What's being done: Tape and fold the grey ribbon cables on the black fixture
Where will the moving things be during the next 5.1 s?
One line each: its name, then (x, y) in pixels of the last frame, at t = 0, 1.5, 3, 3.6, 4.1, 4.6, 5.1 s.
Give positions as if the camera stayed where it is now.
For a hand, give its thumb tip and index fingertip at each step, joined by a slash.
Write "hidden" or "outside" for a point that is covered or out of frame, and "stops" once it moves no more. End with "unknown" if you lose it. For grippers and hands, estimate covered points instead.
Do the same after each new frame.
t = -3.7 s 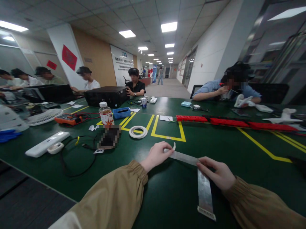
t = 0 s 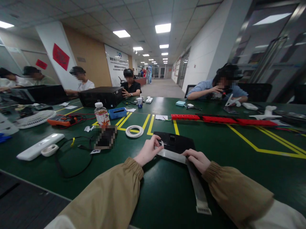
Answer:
grey ribbon cable: (187, 160) (179, 154) (178, 154) (214, 146) (228, 151) (245, 157) (269, 167)
black fixture: (176, 144) (176, 144) (172, 143) (217, 139) hidden hidden hidden
left hand: (163, 147)/(161, 140) (163, 144)/(163, 140) (166, 152)/(162, 155) (169, 159)/(170, 159) (169, 161)/(171, 158) (169, 160)/(172, 157) (167, 158)/(172, 156)
right hand: (187, 156)/(181, 158) (176, 153)/(174, 149) (171, 160)/(171, 143) (209, 145)/(220, 140) unknown

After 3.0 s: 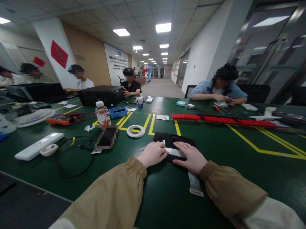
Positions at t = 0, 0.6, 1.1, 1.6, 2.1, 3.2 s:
grey ribbon cable: (182, 155) (217, 146) (231, 152) (249, 158) (275, 168) (275, 168)
black fixture: (175, 144) (219, 139) hidden hidden hidden (284, 159)
left hand: (168, 152)/(164, 155) (172, 160)/(172, 160) (171, 161)/(173, 159) (172, 161)/(174, 158) (170, 159)/(174, 156) (171, 159)/(175, 156)
right hand: (173, 160)/(173, 143) (211, 145)/(221, 140) unknown

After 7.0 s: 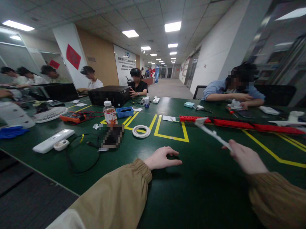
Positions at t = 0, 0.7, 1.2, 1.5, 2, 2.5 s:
grey ribbon cable: (221, 140) (200, 159) (204, 160) (205, 163) (192, 136) (212, 142)
left hand: (182, 163)/(180, 154) (170, 137)/(178, 148) (166, 135)/(176, 144) (180, 156)/(181, 161) (165, 135)/(166, 145) (173, 143)/(174, 155)
right hand: (231, 140)/(225, 149) (203, 157)/(204, 163) (206, 157)/(210, 163) (205, 158)/(208, 159) (198, 158)/(192, 152) (217, 150)/(223, 139)

